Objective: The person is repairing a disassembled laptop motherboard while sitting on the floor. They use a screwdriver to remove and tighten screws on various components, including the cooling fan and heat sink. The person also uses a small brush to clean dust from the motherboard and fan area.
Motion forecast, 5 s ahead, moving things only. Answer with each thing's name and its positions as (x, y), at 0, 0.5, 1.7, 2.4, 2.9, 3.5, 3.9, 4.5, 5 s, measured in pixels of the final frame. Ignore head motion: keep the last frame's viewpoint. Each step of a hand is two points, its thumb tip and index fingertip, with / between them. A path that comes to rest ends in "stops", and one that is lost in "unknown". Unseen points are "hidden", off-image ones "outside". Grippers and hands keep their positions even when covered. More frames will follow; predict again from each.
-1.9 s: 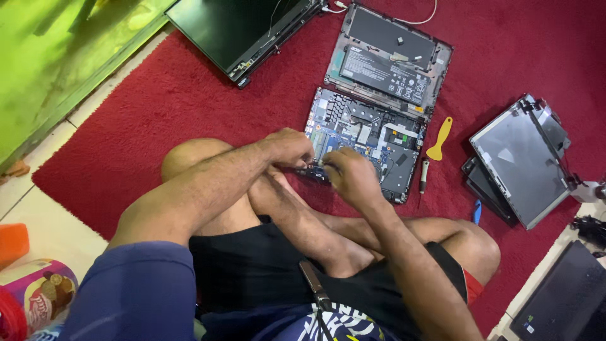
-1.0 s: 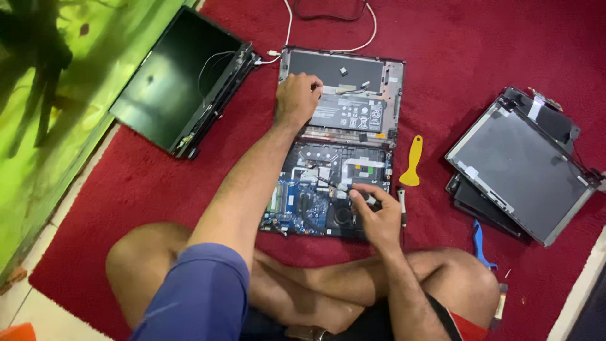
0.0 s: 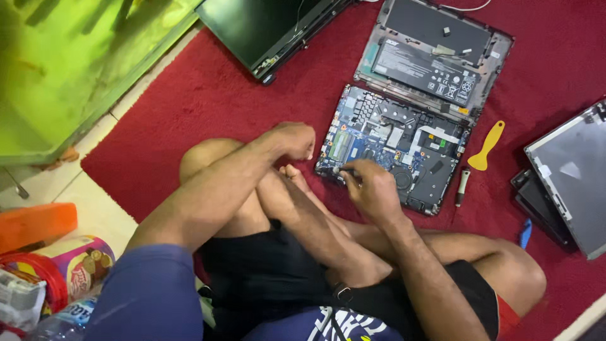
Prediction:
black and silver screwdriver: (348, 173) (334, 173) (329, 163) (330, 162) (328, 166) (328, 169) (344, 172) (341, 173) (323, 160)
left hand: (310, 158)/(310, 157) (317, 156)/(319, 149) (317, 167)/(322, 164) (317, 172)/(322, 165) (319, 175)/(321, 167) (319, 172)/(323, 167) (318, 172)/(324, 167) (316, 168)/(319, 164) (315, 166)/(311, 165)
right hand: (342, 174)/(342, 169) (333, 176)/(335, 173) (325, 176)/(324, 172) (325, 181)/(324, 172) (324, 180)/(328, 172) (331, 176)/(330, 173) (346, 172)/(345, 170) (341, 178)/(340, 175) (326, 170)/(323, 174)

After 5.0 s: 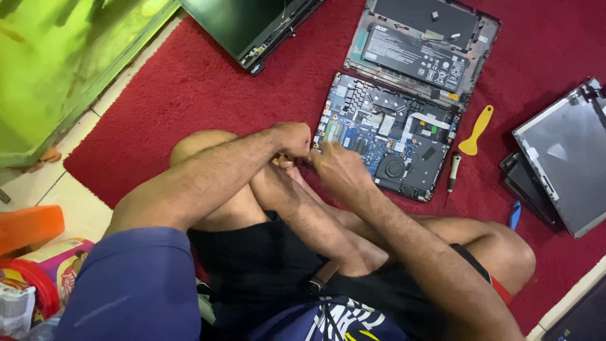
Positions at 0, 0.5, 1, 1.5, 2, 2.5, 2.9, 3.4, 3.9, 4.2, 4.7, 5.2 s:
open laptop with exposed blue motherboard: (385, 135) (385, 135) (385, 135) (385, 135) (384, 138) (385, 149) (404, 176) (417, 191) (422, 192) (450, 194) (417, 193) (438, 194)
black and silver screwdriver: (316, 150) (313, 150) (313, 151) (333, 153) (384, 160) (440, 111) (457, 70) (459, 76) (502, 88) (594, 122) (504, 129) (426, 277)
left hand: (308, 157)/(304, 155) (309, 146)/(306, 153) (310, 157)/(305, 154) (311, 156)/(305, 157) (318, 132)/(315, 137) (353, 168)/(337, 165) (387, 201)/(366, 189) (337, 248)/(351, 195) (352, 257)/(353, 192) (378, 278)/(374, 203) (362, 284)/(394, 223) (389, 286)/(407, 244)
right hand: (320, 160)/(317, 163) (312, 156)/(312, 160) (323, 158)/(321, 159) (334, 153)/(336, 147) (380, 169)/(388, 151) (408, 126)/(417, 128) (392, 111)/(433, 97) (391, 131)/(437, 108) (422, 136)/(470, 106) (496, 153)/(556, 130) (488, 149)/(466, 153) (409, 282)/(416, 264)

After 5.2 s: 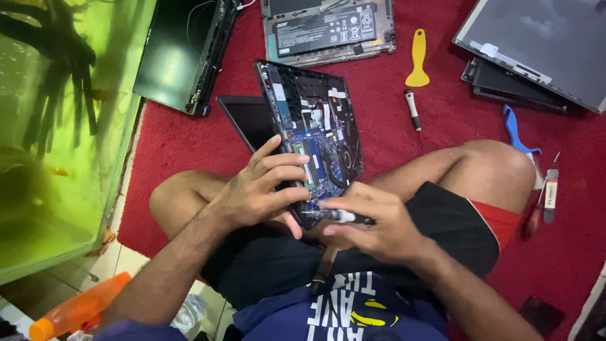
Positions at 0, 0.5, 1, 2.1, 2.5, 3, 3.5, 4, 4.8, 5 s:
open laptop with exposed blue motherboard: (311, 140) (295, 152) (288, 151) (348, 128) (345, 128) (286, 153) (314, 115) (321, 113) stops
black and silver screwdriver: (341, 217) (327, 213) (328, 220) (440, 156) (432, 159) (310, 210) (369, 84) (351, 107) (338, 119) (340, 114)
left hand: (303, 237)/(313, 195) (298, 235)/(297, 201) (297, 235)/(301, 204) (403, 168)/(398, 167) (401, 164)/(397, 165) (254, 159)/(261, 158) (272, 129)/(275, 115) (288, 109)/(278, 101) (315, 120)/(312, 121) (316, 118)/(314, 116)
right hand: (327, 227)/(324, 208) (308, 229)/(309, 215) (311, 221)/(331, 226) (395, 178)/(401, 157) (387, 178)/(394, 158) (295, 222)/(302, 214) (359, 94)/(356, 86) (346, 113)/(344, 103) (339, 124)/(333, 117) (337, 121)/(334, 114)

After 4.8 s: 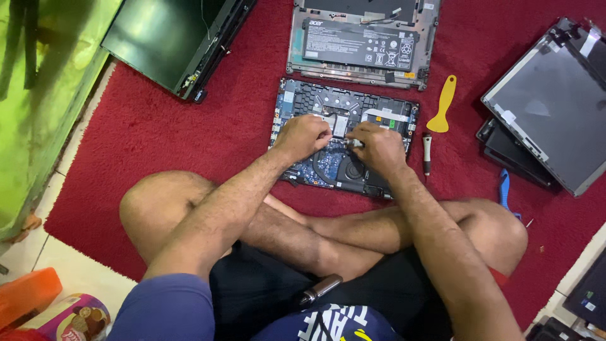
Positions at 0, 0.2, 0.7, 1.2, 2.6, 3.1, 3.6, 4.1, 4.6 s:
black and silver screwdriver: (352, 143) (356, 138) (364, 116) (375, 175) (339, 186) (348, 182) (349, 179) (350, 180) (356, 186)
left hand: (329, 137)/(325, 137) (331, 137)/(329, 134) (336, 128)/(336, 126) (310, 115)/(315, 109) (296, 146)/(302, 136) (297, 156)/(303, 157) (285, 161)/(295, 165) (314, 161)/(319, 162) (324, 176)/(328, 174)
right hand: (353, 148)/(348, 139) (351, 145)/(350, 136) (348, 124)/(354, 122) (372, 181)/(365, 159) (341, 200)/(342, 200) (336, 202)/(343, 195) (344, 197)/(345, 195) (347, 196)/(351, 192) (352, 191)/(355, 187)

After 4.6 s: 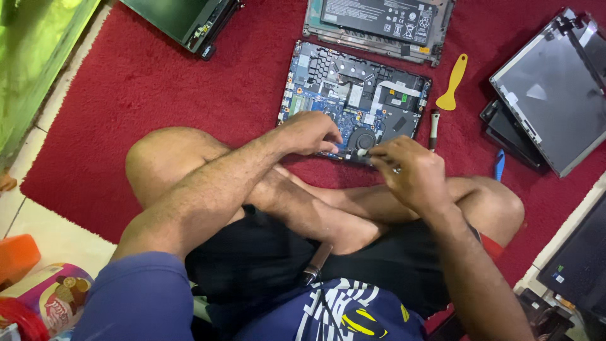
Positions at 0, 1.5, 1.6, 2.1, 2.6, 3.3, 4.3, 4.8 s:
black and silver screwdriver: (373, 154) (373, 126) (368, 122) (368, 117) (376, 116) (374, 129) (402, 162) (396, 160)
left hand: (336, 146)/(340, 144) (329, 109)/(317, 115) (329, 109)/(318, 115) (332, 110)/(320, 115) (336, 115)/(340, 113) (351, 134)/(358, 124) (345, 113)/(349, 110) (343, 116)/(350, 114)
right hand: (369, 159)/(373, 156) (369, 131)/(374, 134) (369, 133)/(364, 130) (376, 131)/(372, 119) (380, 138)/(372, 125) (377, 134)/(377, 128) (399, 163)/(403, 160) (393, 162)/(400, 163)

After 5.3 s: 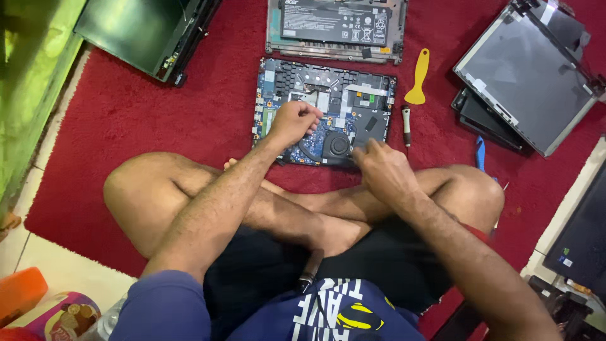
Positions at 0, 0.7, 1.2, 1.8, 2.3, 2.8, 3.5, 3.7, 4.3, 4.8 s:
black and silver screwdriver: (358, 154) (362, 153) (364, 152) (365, 155) (376, 130) (364, 121) (347, 116) (350, 113) (354, 110) (362, 106)
left hand: (313, 119)/(321, 117) (321, 127)/(329, 125) (330, 137)/(337, 135) (340, 155)/(346, 149) (338, 139)/(340, 141) (320, 114)/(327, 109) (307, 9)/(315, 3) outside outside (324, 57)/(325, 57)
right hand: (358, 159)/(362, 163) (364, 161)/(365, 152) (364, 164)/(366, 151) (366, 159)/(366, 155) (372, 132)/(375, 130) (366, 124)/(366, 122) (360, 122)/(353, 121) (362, 118)/(358, 121) (374, 122)/(354, 107) (368, 119)/(361, 111)

